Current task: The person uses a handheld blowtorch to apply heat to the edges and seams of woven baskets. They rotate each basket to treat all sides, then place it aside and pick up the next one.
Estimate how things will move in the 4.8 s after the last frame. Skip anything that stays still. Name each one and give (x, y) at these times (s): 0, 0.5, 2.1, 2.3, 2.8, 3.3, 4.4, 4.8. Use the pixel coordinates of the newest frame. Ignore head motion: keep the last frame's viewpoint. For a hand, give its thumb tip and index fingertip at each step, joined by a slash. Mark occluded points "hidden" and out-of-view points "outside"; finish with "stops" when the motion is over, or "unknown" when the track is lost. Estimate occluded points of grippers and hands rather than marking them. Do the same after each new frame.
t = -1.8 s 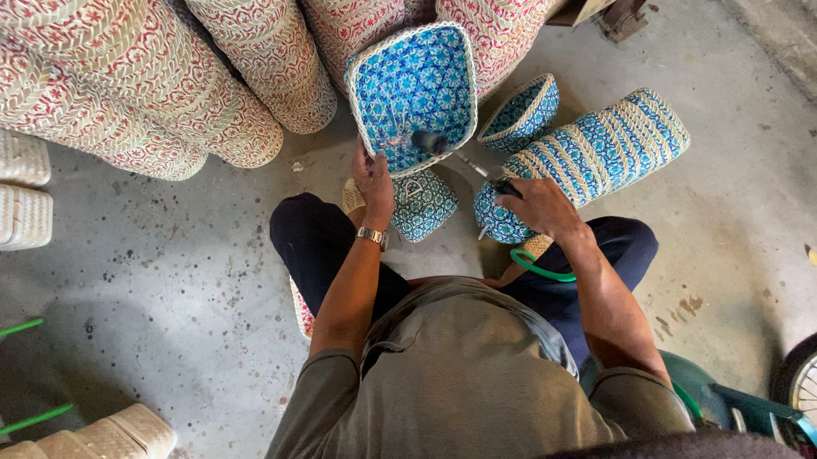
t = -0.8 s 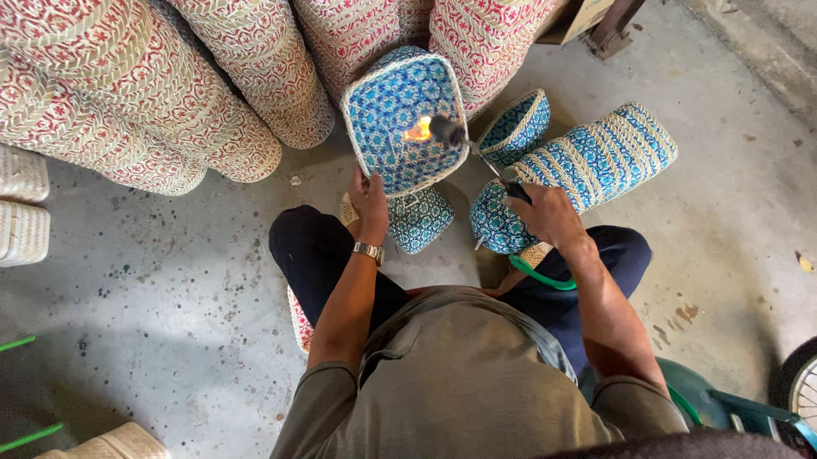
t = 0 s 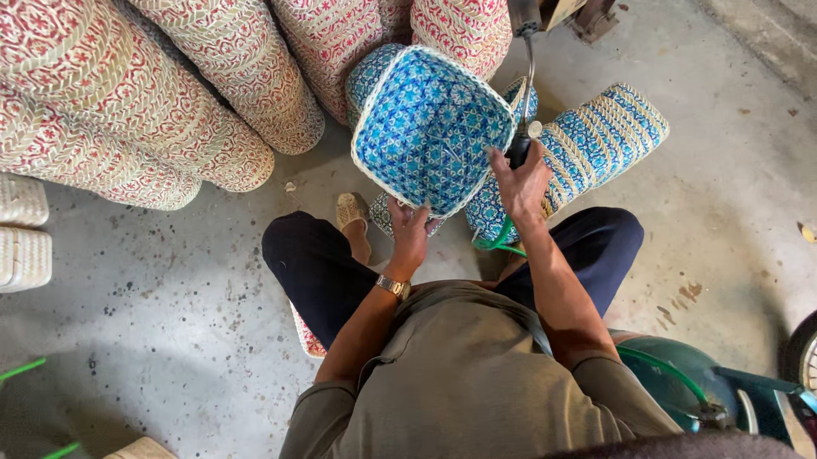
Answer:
gas blowtorch with green hose: (527, 97) (518, 90) (536, 138) (506, 121) (483, 135) (488, 146) (694, 135) (678, 130)
blue patterned woven basket with white rim: (431, 131) (449, 177) (419, 167) (435, 199) (402, 189) (307, 160) (378, 63) (388, 63)
left hand: (424, 205)/(405, 188) (395, 190)/(399, 189) (381, 214)/(380, 186) (385, 202)/(396, 206) (444, 236)/(442, 227) (247, 201)/(255, 183) (323, 94)/(345, 81) (338, 83)/(355, 75)
right hand: (492, 150)/(518, 153) (506, 142)/(529, 137) (518, 185)/(538, 182) (503, 193)/(521, 184) (476, 169)/(499, 164) (522, 193)/(525, 204) (672, 173)/(644, 178) (664, 166)/(634, 175)

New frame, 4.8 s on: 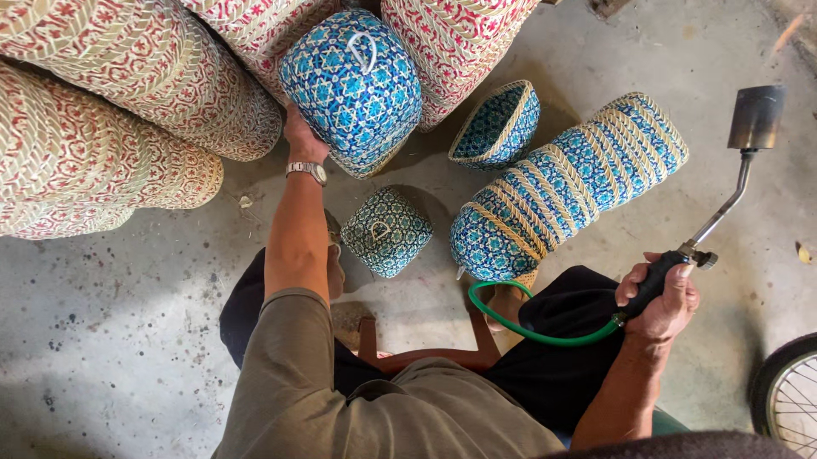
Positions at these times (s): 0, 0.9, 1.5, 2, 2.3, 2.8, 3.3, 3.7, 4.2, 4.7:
gas blowtorch with green hose: (712, 223) (710, 224) (703, 224) (704, 227) (709, 224) (696, 219) (694, 217) (687, 210) (684, 208) hidden
blue patterned woven basket with white rim: (351, 84) (352, 93) (354, 102) (352, 112) stops
teal patterned woven basket with tan rim: (386, 231) (386, 231) (386, 231) (386, 231) (386, 231) (386, 231) (386, 231) (407, 242) (406, 269) (401, 269)
left hand: (290, 99)/(312, 85) (380, 118)/(400, 98) (379, 117)/(404, 102) (373, 127)/(394, 109) (383, 142)/(366, 100) (365, 144)/(329, 148) (386, 239)/(356, 221) (396, 247)/(386, 236) (402, 269)/(391, 259) (389, 274)/(379, 283)
right hand: (688, 269)/(649, 263) (684, 267)/(649, 262) (677, 264)/(646, 261) (675, 267)/(646, 264) (675, 267)/(649, 263) (667, 261)/(640, 257) (663, 258)/(638, 252) (652, 256)/(635, 248) (647, 264)/(633, 258) unknown

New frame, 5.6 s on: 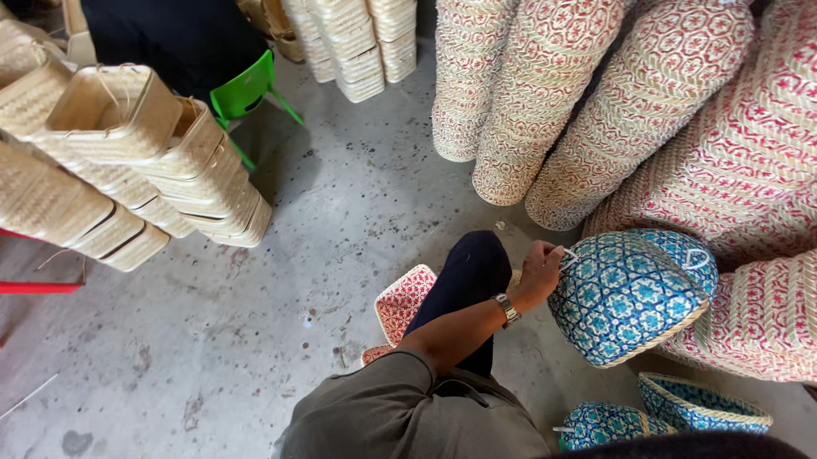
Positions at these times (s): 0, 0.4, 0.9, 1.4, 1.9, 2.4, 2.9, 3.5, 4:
gas blowtorch with green hose: hidden hidden hidden (745, 435) (688, 404) (703, 403) (753, 380) (739, 388) (737, 393)
teal patterned woven basket with tan rim: (625, 298) (627, 277) (616, 266) (632, 197) (639, 188) (649, 203) (650, 247) (635, 253) (622, 252)
left hand: (561, 248)/(555, 251) (551, 236)/(549, 241) (539, 226)/(540, 232) (555, 188)/(559, 186) (562, 176)/(564, 185) (575, 177)/(600, 174) (581, 204)/(609, 206) (575, 215)/(595, 220) (567, 219)/(588, 225)
right hand: (572, 383)/(564, 392) (578, 383)/(569, 393) (634, 383)/(620, 393) outside (667, 454)/outside (687, 448)/outside (725, 420)/(710, 438) (720, 437)/(713, 448) (717, 441)/(704, 457)

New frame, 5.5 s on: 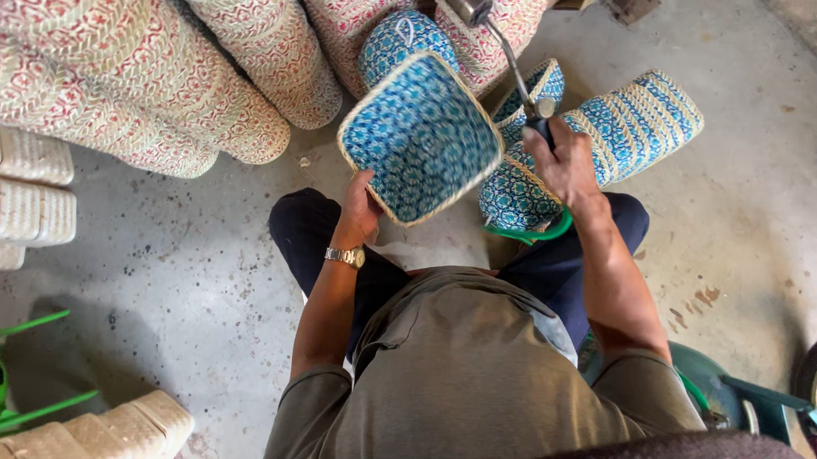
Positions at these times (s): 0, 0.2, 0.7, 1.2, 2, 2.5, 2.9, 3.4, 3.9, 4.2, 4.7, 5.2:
gas blowtorch with green hose: (521, 84) (462, 145) (450, 150) (426, 152) (514, 123) (525, 132) (532, 129) (517, 131) (504, 135) (506, 127) (516, 125) (519, 120)
teal patterned woven basket with tan rim: (420, 138) (406, 120) (369, 95) (374, 94) (379, 97) (352, 92) (365, 89) (366, 103) (387, 102) (401, 105) (370, 115) (339, 100)
left hand: (371, 169)/(383, 161) (372, 166)/(378, 159) (357, 162)/(333, 147) (364, 160)/(333, 145) (345, 130)/(337, 123) (296, 82)/(296, 98) (307, 49)/(303, 55) (354, 64)/(342, 34) (376, 91)/(346, 55) (368, 113)/(372, 91) (314, 111)/(320, 110) (273, 115)/(281, 108)
right hand: (524, 134)/(535, 140) (487, 182)/(502, 176) (470, 183)/(483, 176) (451, 179)/(460, 170) (528, 174)/(535, 186) (558, 178)/(555, 198) (557, 172)/(560, 196) (542, 170)/(542, 187) (529, 177)/(535, 194) (529, 162)/(533, 179) (545, 160)/(550, 180) (549, 159)/(552, 181)

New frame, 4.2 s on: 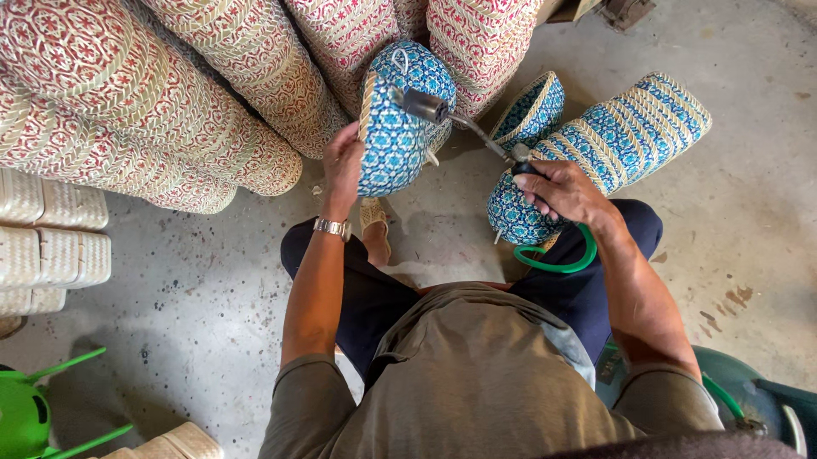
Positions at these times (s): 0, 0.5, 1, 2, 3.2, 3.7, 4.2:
gas blowtorch with green hose: (495, 147) (504, 145) (507, 140) (483, 178) (513, 127) (498, 123) (740, 148)
teal patterned woven basket with tan rim: (393, 133) (364, 144) (335, 132) (333, 104) (337, 119) (360, 125) (384, 82)
left hand: (361, 143)/(365, 121) (310, 146)/(316, 144) (272, 152)/(279, 145) (280, 146)/(294, 127) (272, 143)/(283, 135) (315, 146)/(324, 138) (342, 107)/(351, 92)
right hand: (520, 179)/(527, 195) (536, 176)/(543, 195) (540, 175)/(545, 196) (516, 210)/(529, 225) (546, 163)/(552, 182) (527, 167)/(530, 185) (701, 189)/(685, 189)

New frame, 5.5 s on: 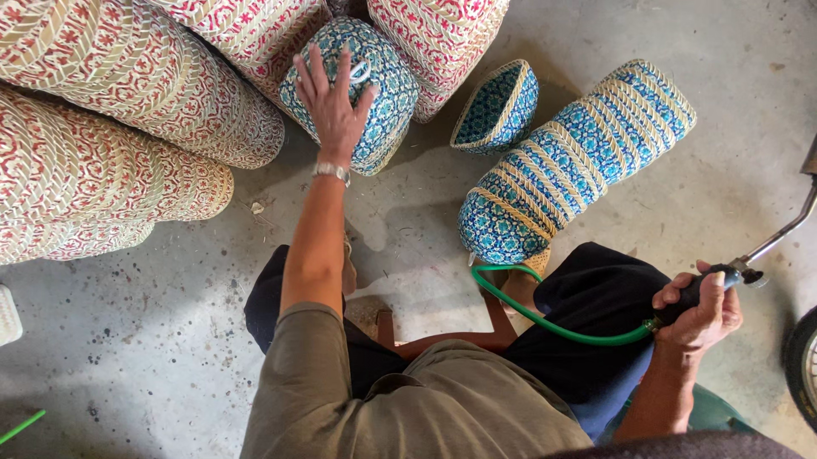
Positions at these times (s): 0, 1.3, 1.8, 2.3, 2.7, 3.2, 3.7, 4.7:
gas blowtorch with green hose: (772, 242) (798, 244) (809, 250) (771, 246) (761, 262) (755, 256) (767, 258) (533, 271)
blue patterned woven basket with tan rim: (497, 107) (497, 107) (478, 130) (417, 262) (427, 264) (420, 268) (419, 260) (326, 184)
left hand: (377, 86)/(345, 47) (512, 139)/(492, 110) (476, 171)/(472, 157) (425, 274)/(420, 267) (404, 277)/(394, 276) (393, 284)/(384, 286) (391, 276)/(384, 282) (220, 232)/(229, 256)
right hand: (719, 274)/(698, 275) (724, 275)/(719, 265) (737, 275)/(730, 266) (716, 277)/(697, 270) (704, 285)/(687, 292) (701, 277)/(680, 284) (711, 278)/(694, 289) (569, 333)/(569, 338)

